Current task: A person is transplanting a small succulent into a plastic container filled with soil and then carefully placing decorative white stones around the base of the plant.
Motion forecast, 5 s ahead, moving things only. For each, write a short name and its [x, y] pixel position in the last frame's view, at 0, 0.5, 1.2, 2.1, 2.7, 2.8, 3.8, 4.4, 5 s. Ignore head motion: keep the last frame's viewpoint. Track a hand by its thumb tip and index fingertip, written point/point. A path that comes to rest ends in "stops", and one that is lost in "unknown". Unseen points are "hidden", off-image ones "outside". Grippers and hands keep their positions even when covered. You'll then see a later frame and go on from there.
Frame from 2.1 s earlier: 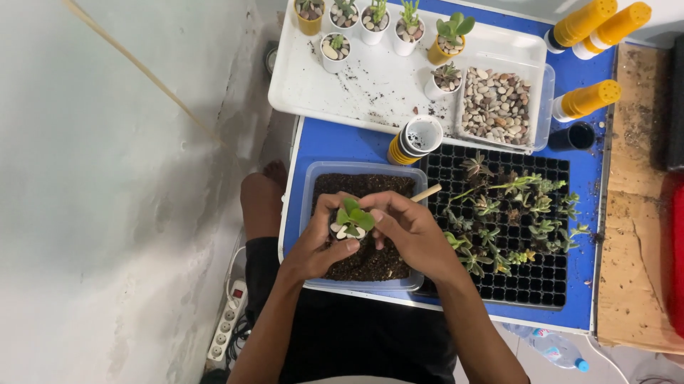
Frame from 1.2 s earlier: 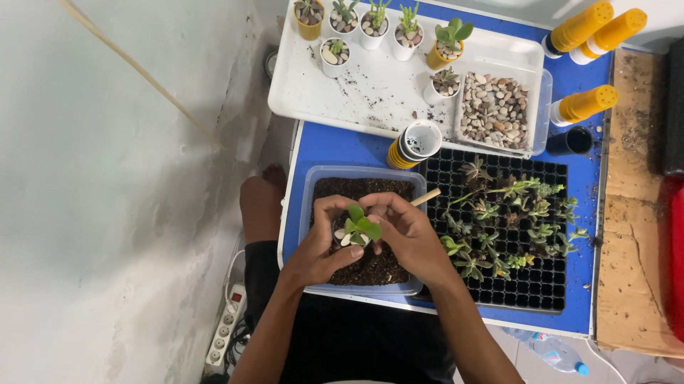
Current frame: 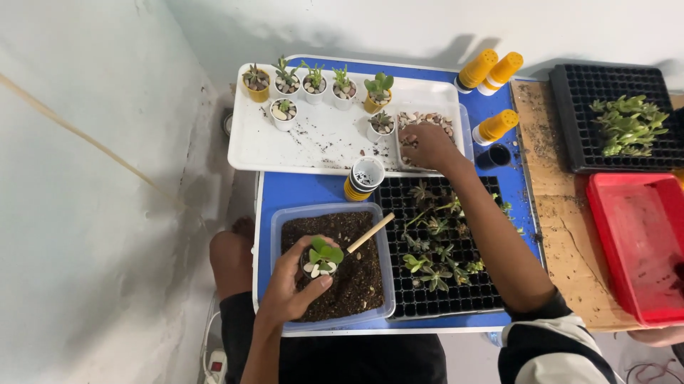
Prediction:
small black pot with green succulent: [321, 261] [320, 261] [323, 271] [307, 266] [308, 266] [310, 266] [311, 267] [309, 265] [319, 258]
handful of small pebbles: hidden hidden hidden hidden hidden hidden hidden [371, 201] [347, 227]
left hand: [331, 273]/[334, 245] [329, 273]/[331, 244] [333, 286]/[335, 249] [326, 279]/[321, 250] [326, 279]/[321, 248] [326, 280]/[321, 249] [327, 280]/[319, 246] [322, 278]/[313, 238] [329, 278]/[320, 234]
right hand: [405, 150]/[398, 138] [404, 152]/[403, 146] [436, 126]/[425, 132] [407, 130]/[414, 132] [431, 110]/[435, 119] [434, 113]/[434, 115] [398, 131]/[404, 134] [378, 193]/[368, 194] [334, 235]/[325, 233]

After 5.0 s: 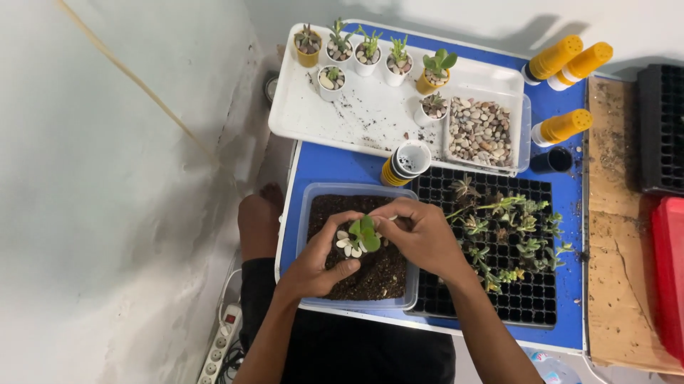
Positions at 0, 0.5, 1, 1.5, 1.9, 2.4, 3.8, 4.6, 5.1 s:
small black pot with green succulent: [356, 239] [358, 249] [357, 248] [352, 240] [350, 239] [350, 239] [340, 233] [340, 220] [338, 228]
handful of small pebbles: [391, 212] [366, 231] [389, 223] hidden hidden hidden [376, 235] [369, 234] [343, 244]
left hand: [363, 260]/[361, 215] [366, 263]/[362, 220] [363, 263]/[355, 229] [366, 259]/[353, 230] [366, 256]/[350, 226] [368, 255]/[346, 233] [361, 243]/[342, 208] [351, 236]/[341, 202] [359, 238]/[347, 211]
right hand: [376, 217]/[367, 214] [374, 225]/[365, 219] [371, 229]/[365, 222] [387, 227]/[372, 226] [379, 239]/[369, 231] [367, 226]/[356, 217] [394, 232]/[373, 213] [372, 233]/[366, 222] [348, 246]/[348, 238]

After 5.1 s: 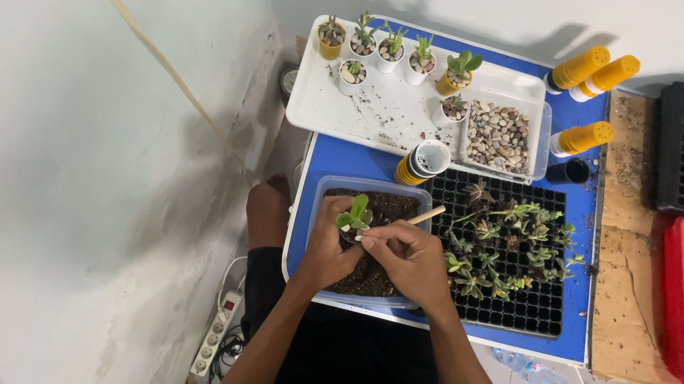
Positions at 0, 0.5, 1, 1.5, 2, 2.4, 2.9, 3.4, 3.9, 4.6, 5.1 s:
small black pot with green succulent: [354, 222] [355, 223] [357, 224] [348, 218] [349, 220] [349, 218] [347, 218] [353, 221] [348, 218] [356, 219] [341, 208]
handful of small pebbles: [359, 238] [350, 237] hidden hidden hidden [404, 228] [404, 227] [403, 225] hidden hidden hidden
left hand: [374, 234]/[364, 205] [367, 231]/[361, 206] [366, 234]/[356, 197] [347, 226]/[349, 191] [351, 233]/[349, 191] [341, 218]/[351, 186] [335, 215]/[350, 185] [359, 238]/[353, 193] [357, 233]/[346, 189] [369, 232]/[357, 193] [358, 222]/[342, 189]
right hand: [364, 240]/[365, 232] [357, 237]/[356, 234] [356, 238]/[364, 235] [409, 250]/[412, 227] [403, 226]/[393, 217] [406, 230]/[401, 213] [408, 219]/[410, 218] [401, 228]/[402, 221] [391, 230]/[388, 225] [402, 226]/[403, 199] [384, 220]/[382, 212]

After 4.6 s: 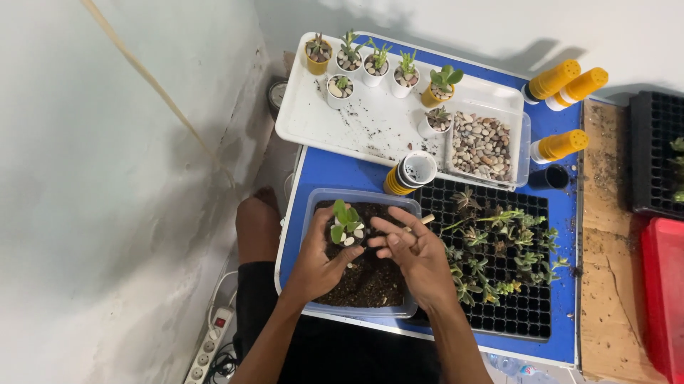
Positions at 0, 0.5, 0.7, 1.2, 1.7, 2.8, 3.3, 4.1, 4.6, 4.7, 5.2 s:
small black pot with green succulent: [346, 229] [331, 219] [337, 221] [342, 229] [349, 230] [338, 231] [338, 239] [343, 240] [346, 235] stops
left hand: [359, 242]/[346, 204] [348, 232]/[331, 201] [352, 234]/[334, 198] [357, 240]/[343, 202] [362, 243]/[347, 206] [349, 248]/[339, 199] [354, 251]/[352, 208] [359, 258]/[352, 204] [356, 243]/[349, 203] [357, 243]/[352, 206] [363, 243]/[360, 216]
right hand: [391, 235]/[391, 209] [374, 229]/[371, 222] [364, 229]/[362, 221] [379, 234]/[377, 226] [364, 241]/[366, 235] [378, 237]/[378, 235] [370, 240]/[366, 236] [389, 242]/[383, 235] [370, 240]/[364, 227] [365, 240]/[360, 225] [358, 237]/[353, 228]

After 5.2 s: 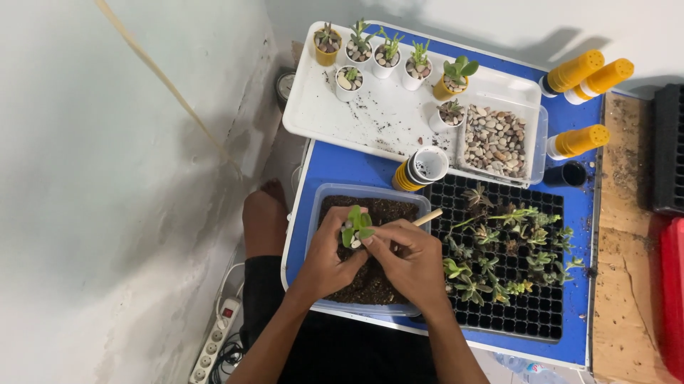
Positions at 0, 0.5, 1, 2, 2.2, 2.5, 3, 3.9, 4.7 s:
small black pot with green succulent: [356, 231] [358, 236] [371, 243] [380, 232] [373, 229] [376, 225] [376, 228] [385, 232] [379, 240]
left hand: [371, 241]/[369, 214] [374, 246]/[374, 222] [384, 255]/[384, 224] [386, 231]/[400, 223] [375, 227]/[391, 219] [385, 228]/[396, 217] [385, 230]/[397, 220] [381, 242]/[392, 212] [371, 245]/[378, 224]
right hand: [367, 235]/[362, 226] [367, 238]/[372, 233] [396, 229]/[374, 210] [404, 220]/[369, 209] [405, 216]/[365, 202] [396, 213]/[363, 199] [396, 212]/[363, 209] [382, 257]/[391, 220] [381, 256]/[384, 225]

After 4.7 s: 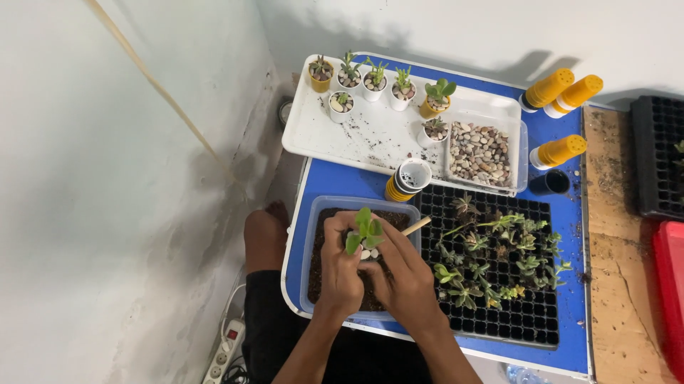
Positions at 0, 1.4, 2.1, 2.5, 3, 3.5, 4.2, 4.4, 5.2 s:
small black pot with green succulent: [364, 240] [365, 242] [370, 238] [366, 236] [386, 240] [382, 253] [383, 241] [386, 235] [388, 236]
left hand: [356, 243]/[363, 225] [351, 228]/[376, 220] [351, 228]/[372, 221] [342, 223]/[372, 211] [344, 234]/[367, 214] [383, 267]/[377, 222] [338, 232]/[367, 226] [347, 241]/[364, 227] [338, 238]/[359, 226]
right hand: [367, 255]/[368, 225] [372, 263]/[377, 229] [368, 259]/[369, 232] [366, 263]/[395, 214] [370, 256]/[391, 201] [371, 272]/[386, 211] [370, 258]/[393, 199] [376, 251]/[393, 195] [375, 252]/[396, 197]

